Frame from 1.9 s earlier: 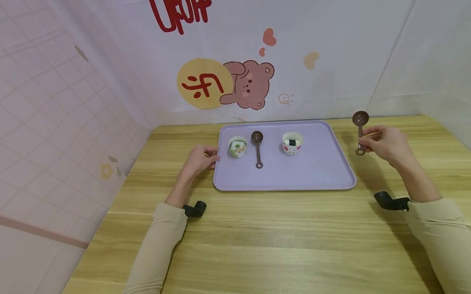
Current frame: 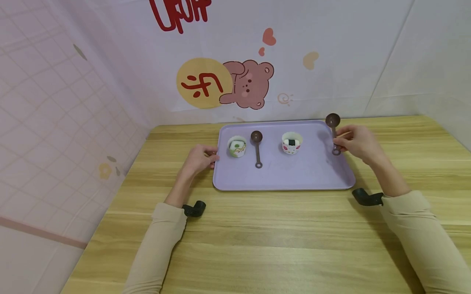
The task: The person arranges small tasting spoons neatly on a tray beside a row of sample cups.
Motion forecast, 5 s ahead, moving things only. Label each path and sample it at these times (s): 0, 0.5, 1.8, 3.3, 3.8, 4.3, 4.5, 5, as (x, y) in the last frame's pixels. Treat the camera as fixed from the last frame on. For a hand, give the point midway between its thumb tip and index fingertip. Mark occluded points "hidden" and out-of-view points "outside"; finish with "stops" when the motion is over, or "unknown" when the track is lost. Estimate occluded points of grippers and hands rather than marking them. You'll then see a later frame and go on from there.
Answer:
brown plastic measuring spoon: (334, 130) (329, 133) (316, 141) (312, 144) stops
right hand: (336, 139) (331, 141) (319, 148) stops

